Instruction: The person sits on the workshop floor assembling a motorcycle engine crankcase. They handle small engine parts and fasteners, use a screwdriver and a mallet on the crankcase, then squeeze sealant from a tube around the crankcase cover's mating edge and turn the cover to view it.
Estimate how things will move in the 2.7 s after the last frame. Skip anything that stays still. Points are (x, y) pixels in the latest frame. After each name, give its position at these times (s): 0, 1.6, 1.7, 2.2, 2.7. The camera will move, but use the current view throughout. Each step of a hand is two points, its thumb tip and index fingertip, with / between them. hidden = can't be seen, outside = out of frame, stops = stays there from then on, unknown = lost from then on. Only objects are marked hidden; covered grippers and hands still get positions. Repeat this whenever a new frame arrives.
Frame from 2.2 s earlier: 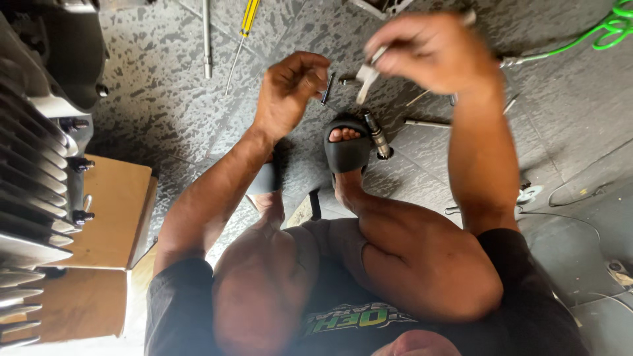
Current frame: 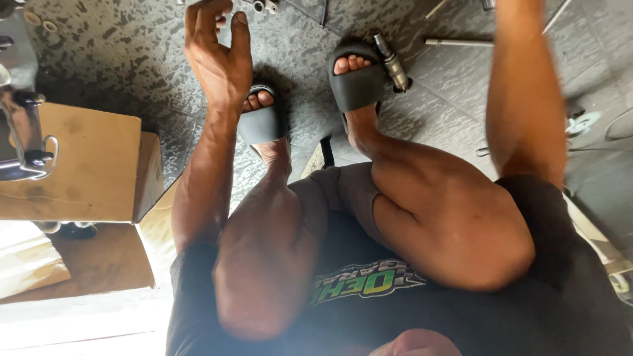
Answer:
left hand: (238, 15)/(230, 5) outside outside/(158, 5) (213, 13)/(219, 39) (297, 16)/(291, 14)

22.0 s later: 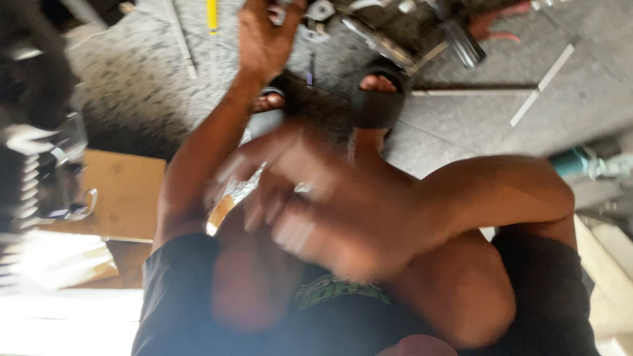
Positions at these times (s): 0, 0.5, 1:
aluminium cylinder head: (315, 16) (315, 16) outside
left hand: outside (295, 5)/outside outside
right hand: (315, 192)/(281, 179) (350, 177)/(344, 170) outside

